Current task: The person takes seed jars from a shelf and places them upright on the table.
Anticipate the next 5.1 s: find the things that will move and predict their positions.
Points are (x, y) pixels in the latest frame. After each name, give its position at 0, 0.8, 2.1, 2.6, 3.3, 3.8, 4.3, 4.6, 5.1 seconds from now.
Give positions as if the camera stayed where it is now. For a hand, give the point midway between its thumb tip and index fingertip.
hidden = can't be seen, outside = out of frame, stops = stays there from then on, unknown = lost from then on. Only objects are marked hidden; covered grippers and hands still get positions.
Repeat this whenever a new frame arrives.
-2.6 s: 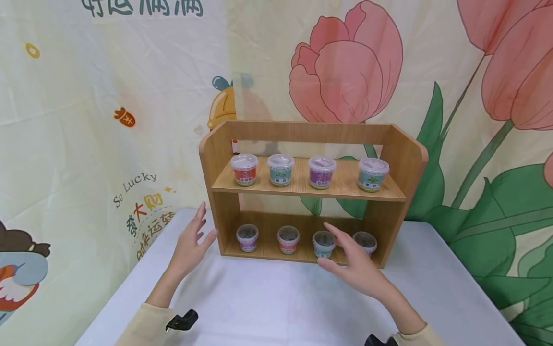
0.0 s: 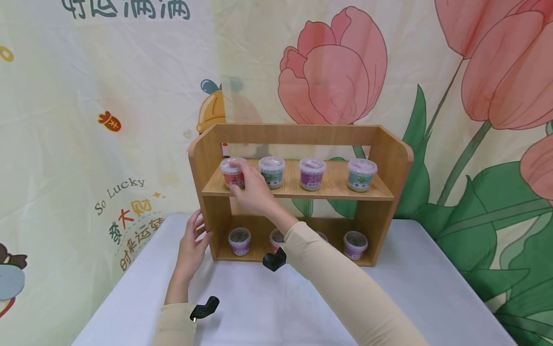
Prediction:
seed jar with red label: (232, 174) (231, 175) (232, 182) (245, 214) (248, 259) (245, 267) (240, 270) (237, 270) (233, 274)
right hand: (227, 174) (227, 176) (229, 185) (239, 219) (242, 263) (237, 271) (231, 273) (229, 274) (227, 277)

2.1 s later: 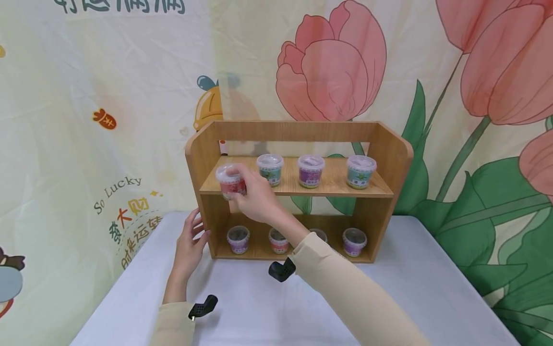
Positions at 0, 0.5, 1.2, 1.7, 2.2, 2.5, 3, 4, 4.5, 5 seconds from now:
seed jar with red label: (230, 181) (244, 213) (247, 258) (244, 266) (239, 268) (236, 269) (232, 272) stops
right hand: (227, 184) (238, 218) (241, 262) (237, 269) (231, 272) (228, 273) (226, 276) (258, 226) (273, 181) (265, 171)

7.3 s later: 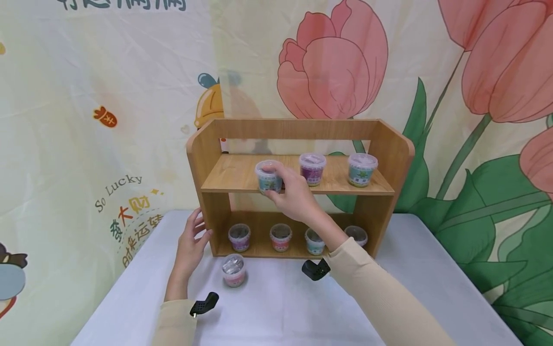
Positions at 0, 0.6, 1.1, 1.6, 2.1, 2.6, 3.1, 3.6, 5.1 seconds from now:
seed jar with teal label: (270, 178) (274, 189) (278, 209) (275, 234) (272, 248) (269, 260) (266, 266) (263, 269) (263, 270)
right hand: (262, 181) (267, 194) (271, 214) (268, 239) (265, 253) (262, 265) (259, 271) (257, 275) (323, 174)

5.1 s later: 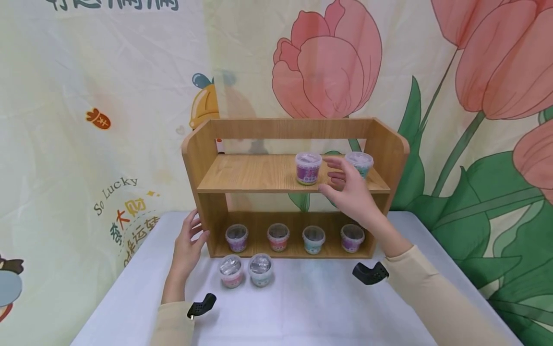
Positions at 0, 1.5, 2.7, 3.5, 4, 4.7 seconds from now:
seed jar with purple label: (308, 168) (307, 170) (308, 179) (311, 195) (310, 214) (302, 242)
right hand: (319, 174) (302, 171) (303, 181) (307, 197) (307, 220) (298, 247)

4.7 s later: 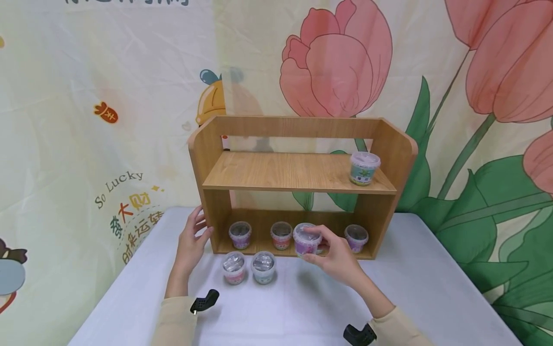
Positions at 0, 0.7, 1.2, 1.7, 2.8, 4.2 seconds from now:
seed jar with purple label: (307, 240) (299, 259) (294, 265) (291, 268) stops
right hand: (302, 245) (293, 264) (288, 271) (287, 274) (351, 195) (358, 169)

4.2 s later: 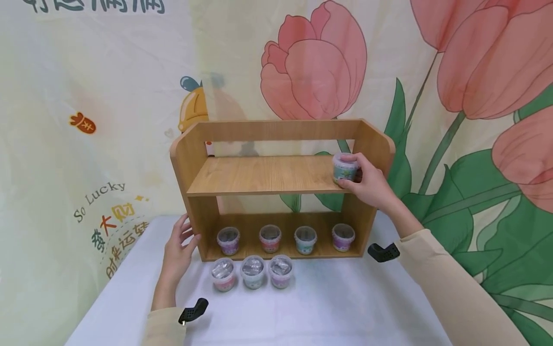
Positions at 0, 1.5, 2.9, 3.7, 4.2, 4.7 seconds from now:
seed jar with teal label: (346, 169) (331, 226) (308, 268) (306, 270) (306, 270) hidden
right hand: (340, 170) (326, 231) (302, 273) (302, 268) (261, 243) (236, 234)

